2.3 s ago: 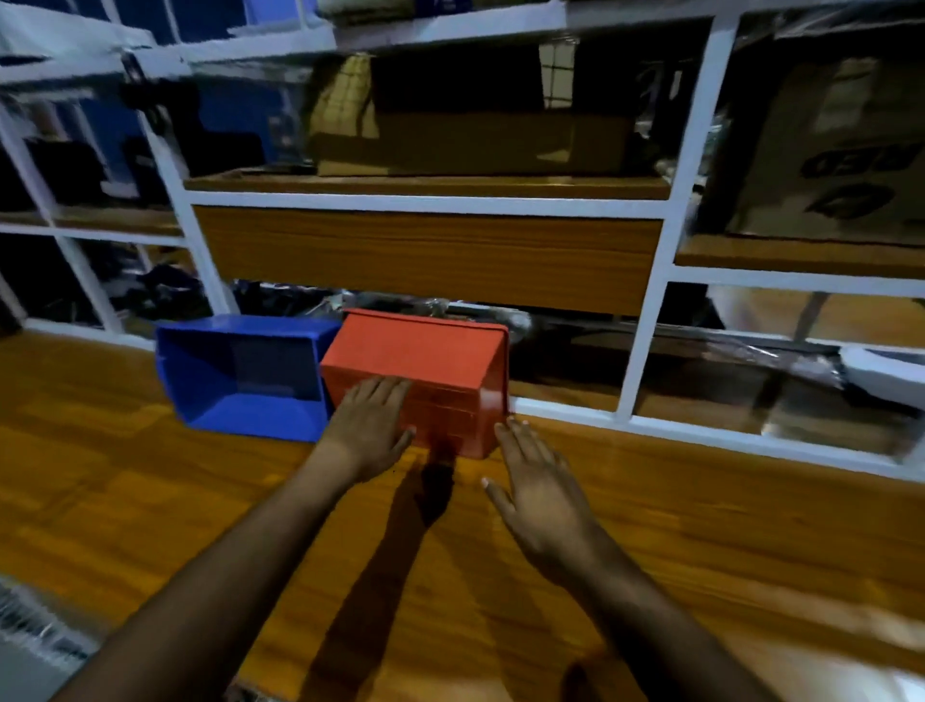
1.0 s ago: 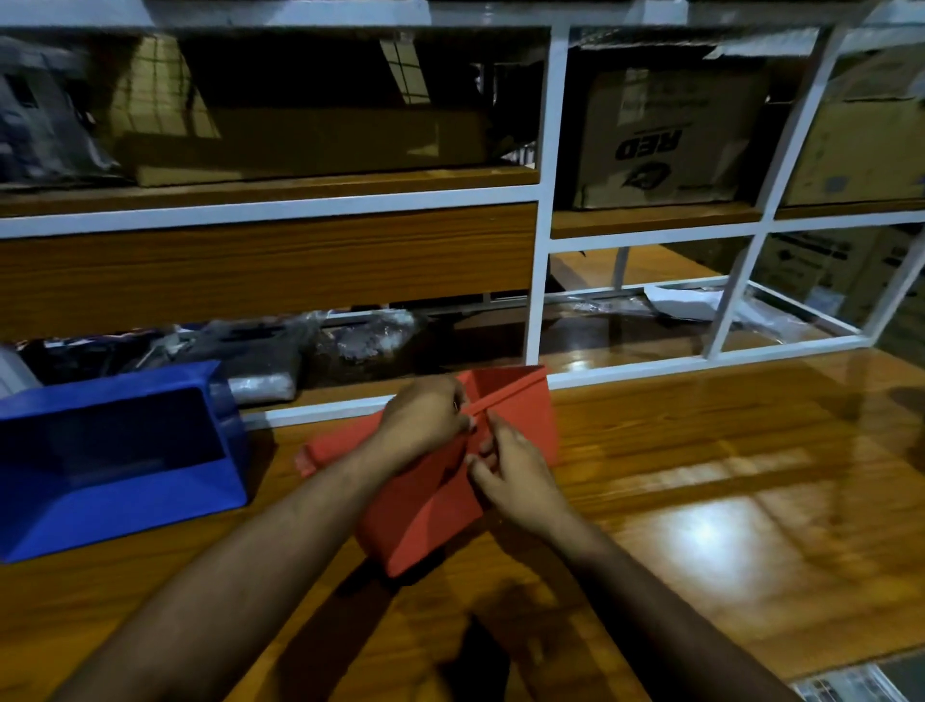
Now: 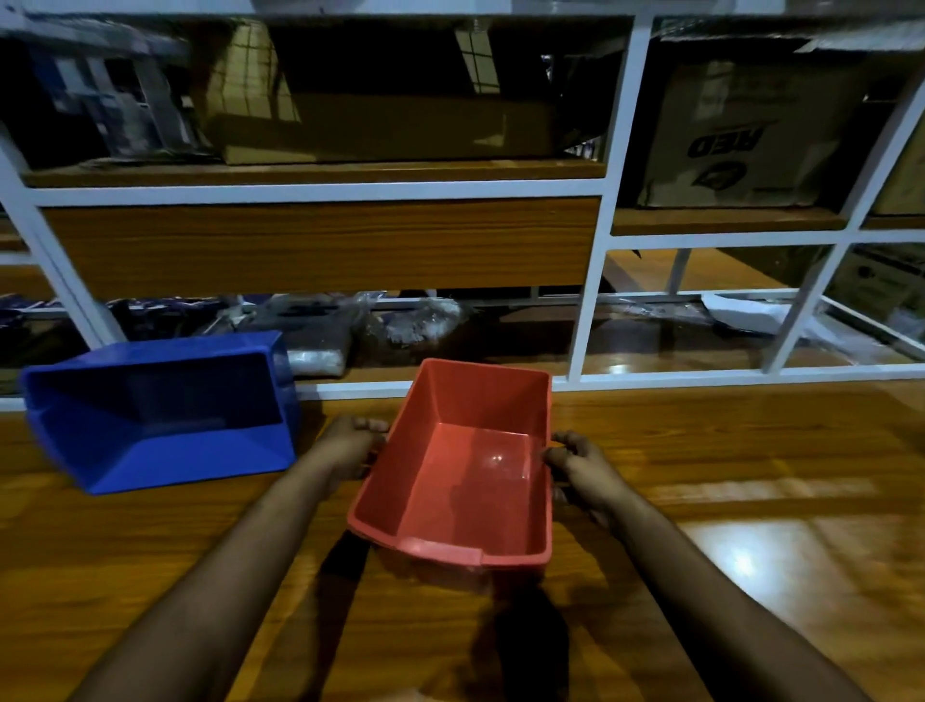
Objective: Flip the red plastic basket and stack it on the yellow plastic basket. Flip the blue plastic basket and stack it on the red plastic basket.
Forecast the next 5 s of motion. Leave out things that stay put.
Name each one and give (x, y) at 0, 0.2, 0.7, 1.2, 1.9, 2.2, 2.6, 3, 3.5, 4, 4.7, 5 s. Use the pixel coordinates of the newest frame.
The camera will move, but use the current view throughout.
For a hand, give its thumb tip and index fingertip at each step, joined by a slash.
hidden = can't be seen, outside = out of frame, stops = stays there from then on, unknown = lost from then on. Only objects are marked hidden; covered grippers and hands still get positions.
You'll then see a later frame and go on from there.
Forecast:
red plastic basket: (462, 470) (473, 474) (707, 513) outside outside outside outside outside outside outside outside outside
left hand: (382, 443)/(392, 434) (387, 451)/(407, 434) (602, 455)/(622, 430) outside outside outside outside outside outside outside outside outside
right hand: (539, 453)/(534, 436) (552, 449)/(546, 440) (858, 538)/(836, 517) unknown

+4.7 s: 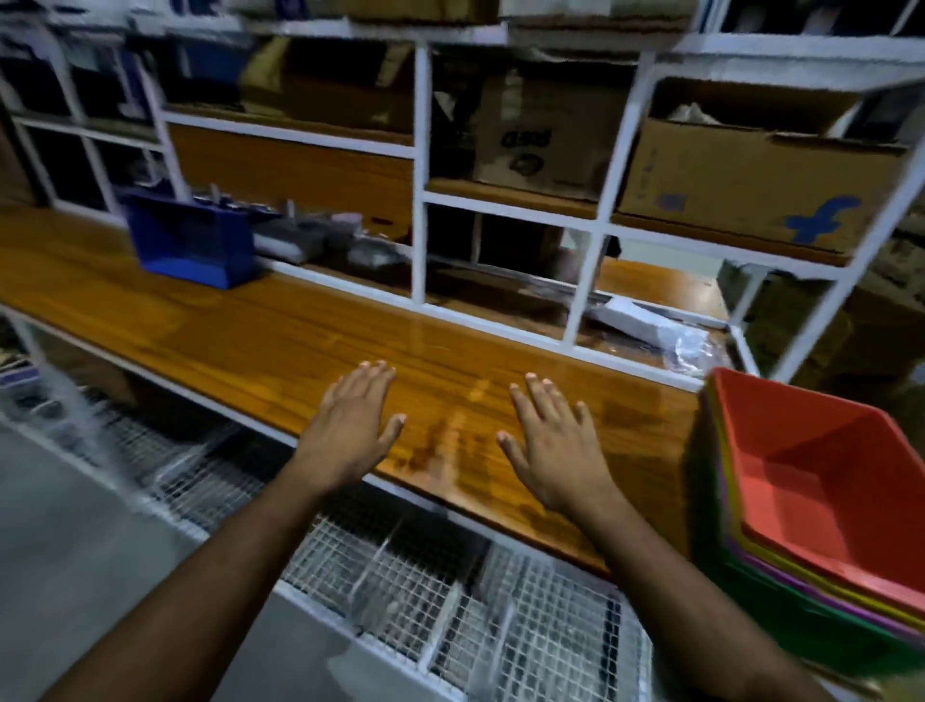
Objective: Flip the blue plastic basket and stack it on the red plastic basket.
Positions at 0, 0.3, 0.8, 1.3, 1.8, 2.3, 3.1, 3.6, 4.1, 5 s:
blue plastic basket: (191, 239) (191, 239) (191, 239) (191, 239) (178, 230) (173, 250) (196, 281) (235, 293) (326, 400) (778, 456)
left hand: (405, 410)/(392, 361) (245, 390)/(240, 341) (142, 336)/(140, 298) (127, 259)/(142, 234) (161, 201)/(177, 188) (167, 197)/(174, 194) (150, 236)/(152, 237) (178, 245)/(201, 236) (269, 311)/(300, 303) (671, 297)/(713, 295)
right hand: (499, 428)/(514, 378) (322, 391)/(352, 350) (198, 326)/(225, 299) (173, 270)/(199, 254) (170, 259)/(198, 244) (164, 272)/(184, 274) (204, 263)/(206, 262) (226, 274)/(225, 271) (287, 398)/(296, 388) outside

